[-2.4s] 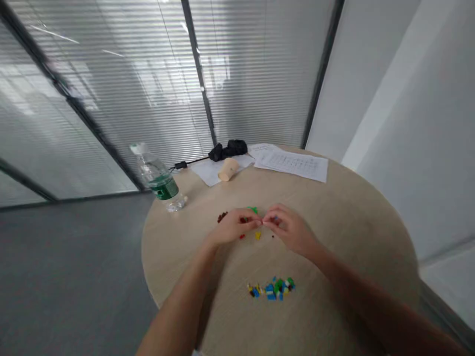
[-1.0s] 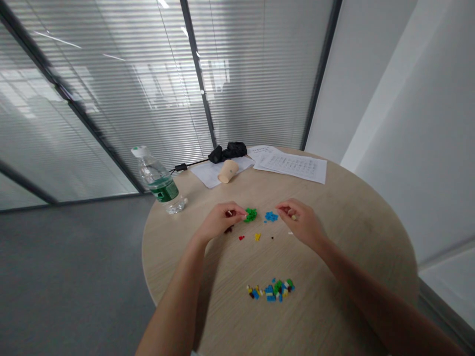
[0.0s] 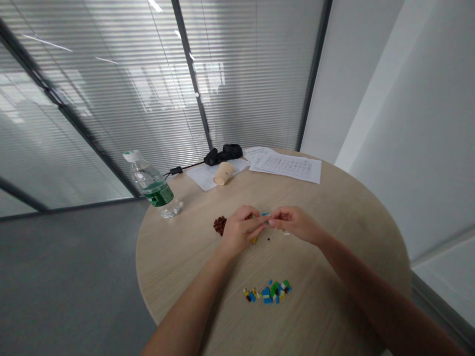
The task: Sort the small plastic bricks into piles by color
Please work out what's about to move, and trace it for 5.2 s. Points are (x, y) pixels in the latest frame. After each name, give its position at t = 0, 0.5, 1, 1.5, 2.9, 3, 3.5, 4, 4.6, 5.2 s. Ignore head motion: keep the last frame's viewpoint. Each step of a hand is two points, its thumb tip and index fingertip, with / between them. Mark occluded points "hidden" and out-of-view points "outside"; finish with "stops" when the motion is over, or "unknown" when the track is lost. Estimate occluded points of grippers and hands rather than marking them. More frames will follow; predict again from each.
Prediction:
small white brick: (267, 222) (286, 234) (287, 235) (287, 235) (287, 235) (287, 235) (287, 235) (287, 235) hidden hidden
left hand: (267, 225)/(270, 217) (258, 220)/(260, 216) (259, 220)/(261, 216) (257, 220)/(261, 218) (256, 225)/(260, 224) (256, 226)/(260, 225) (258, 229)/(261, 232) (268, 247)/(273, 249) (272, 286)/(281, 289) (268, 294)/(274, 292)
right hand: (270, 223)/(269, 226) (290, 234)/(289, 236) (292, 236)/(285, 235) (292, 236)/(284, 240) (269, 244)/(267, 247) (274, 224)/(272, 227) (273, 214)/(272, 217) (276, 213)/(274, 215) (271, 222)/(269, 225) (271, 223)/(269, 227)

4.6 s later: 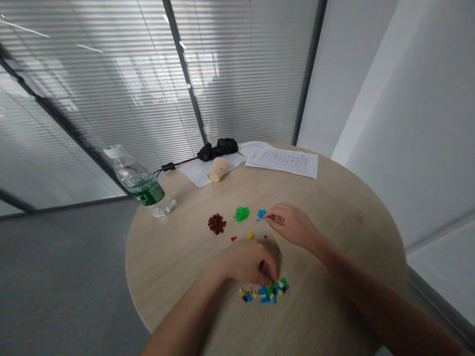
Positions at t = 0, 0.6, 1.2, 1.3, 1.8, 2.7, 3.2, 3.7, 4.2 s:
green brick: (272, 287) (272, 287) (272, 287) (272, 286) (270, 280) (265, 248) (262, 222) (242, 209) hidden
left hand: (269, 284)/(278, 287) (265, 292)/(271, 291) (269, 300)/(276, 287) (270, 301)/(278, 288) (267, 288)/(273, 275) (259, 255)/(263, 248) (259, 224)/(256, 218) (239, 211)/(239, 213) (235, 212)/(234, 215)
right hand: (267, 219)/(265, 222) (267, 220)/(265, 223) (267, 221)/(264, 224) (267, 221)/(264, 225) (266, 222)/(265, 224) (267, 231)/(262, 226) (262, 222)/(262, 217) (265, 212)/(262, 208) (264, 216)/(261, 214)

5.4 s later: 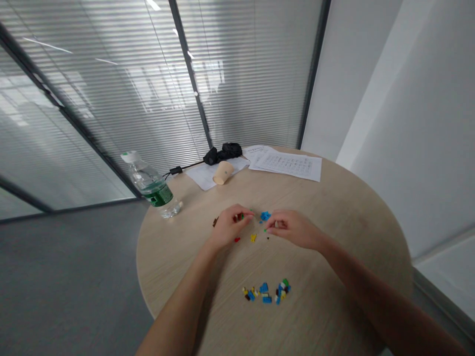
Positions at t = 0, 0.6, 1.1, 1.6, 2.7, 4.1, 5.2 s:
small green brick: (266, 230) (263, 226) (259, 221) (244, 212) hidden hidden hidden
small blue brick: (265, 285) (265, 285) (265, 285) (265, 285) (264, 285) (269, 215) hidden
left hand: (251, 216)/(254, 217) (262, 227)/(263, 232) (255, 221)/(257, 224) (242, 213)/(243, 213) (242, 210)/(244, 211) (250, 221)/(252, 223) (253, 230)/(257, 232)
right hand: (267, 231)/(265, 232) (265, 228)/(265, 229) (266, 224)/(265, 224) (268, 224)/(265, 226) (265, 289)/(263, 291) (271, 216)/(267, 216) (270, 291)/(259, 288)

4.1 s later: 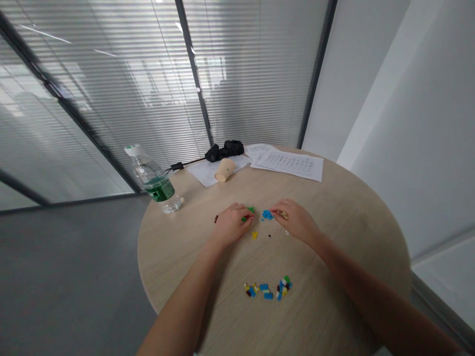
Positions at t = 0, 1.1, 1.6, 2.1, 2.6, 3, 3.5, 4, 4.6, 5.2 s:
blue rectangular brick: (264, 287) (265, 282) (264, 248) (270, 212) (268, 215) hidden hidden hidden hidden hidden
left hand: (251, 218)/(254, 221) (254, 228)/(258, 230) (255, 228)/(258, 231) (255, 227)/(258, 230) (254, 226)/(257, 230) (255, 226)/(257, 230) (254, 226)/(256, 229) (254, 226)/(256, 229) (251, 222)/(254, 222) (245, 220)/(249, 221)
right hand: (273, 214)/(268, 214) (271, 287)/(260, 284) (265, 253)/(261, 250) (268, 214)/(267, 212) (263, 218)/(260, 215) (262, 219)/(259, 221) (272, 216)/(268, 214) (271, 219)/(268, 222) (258, 288)/(255, 290) (259, 289)/(257, 291)

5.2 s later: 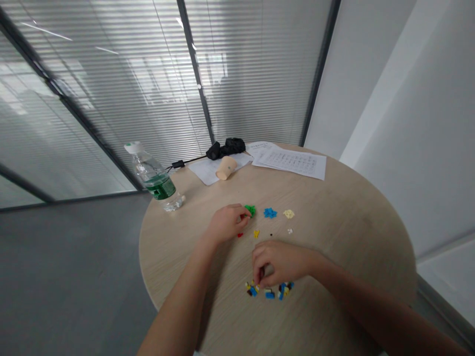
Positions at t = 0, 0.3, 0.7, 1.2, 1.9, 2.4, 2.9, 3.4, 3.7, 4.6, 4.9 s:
small yellow brick: (258, 286) (257, 284) (265, 223) (262, 220) (254, 231) (255, 234) hidden hidden hidden hidden hidden
left hand: (246, 219)/(250, 219) (249, 219)/(252, 220) (266, 225)/(264, 232) (260, 226)/(260, 229) (250, 232)/(255, 234) (245, 231)/(248, 233) (247, 232)/(249, 235) stops
right hand: (260, 287)/(258, 289) (261, 284)/(260, 287) (267, 223)/(267, 225) (267, 222)/(262, 224) (268, 225)/(264, 228) (265, 233)/(265, 237) (262, 234)/(260, 238) (262, 240)/(259, 242) stops

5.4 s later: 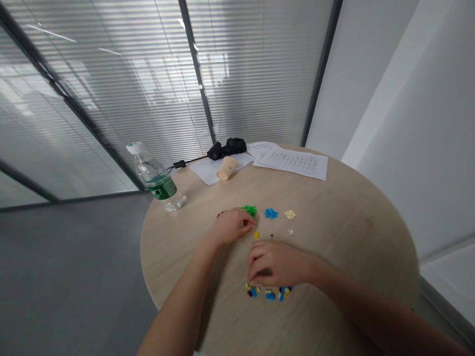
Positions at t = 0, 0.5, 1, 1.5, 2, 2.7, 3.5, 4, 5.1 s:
tiny yellow brick: (251, 280) (252, 261) (256, 234) (256, 234) hidden hidden hidden hidden hidden
yellow stacked brick: (247, 285) (247, 285) (247, 285) (247, 285) (248, 289) (252, 268) (262, 225) (253, 231) (257, 235)
left hand: (250, 226)/(252, 227) (249, 225)/(251, 227) (249, 225)/(251, 229) (249, 226)/(251, 229) (249, 225)/(250, 229) (252, 224)/(254, 227) (259, 226)/(257, 230) (249, 232)/(249, 235) (251, 235)/(251, 238)
right hand: (252, 282)/(251, 286) (253, 261)/(253, 266) (256, 234)/(255, 237) (262, 228)/(259, 231) (252, 280)/(246, 293) (253, 267)/(253, 270) (265, 226)/(264, 228) (268, 224)/(265, 227) (263, 237)/(262, 241)

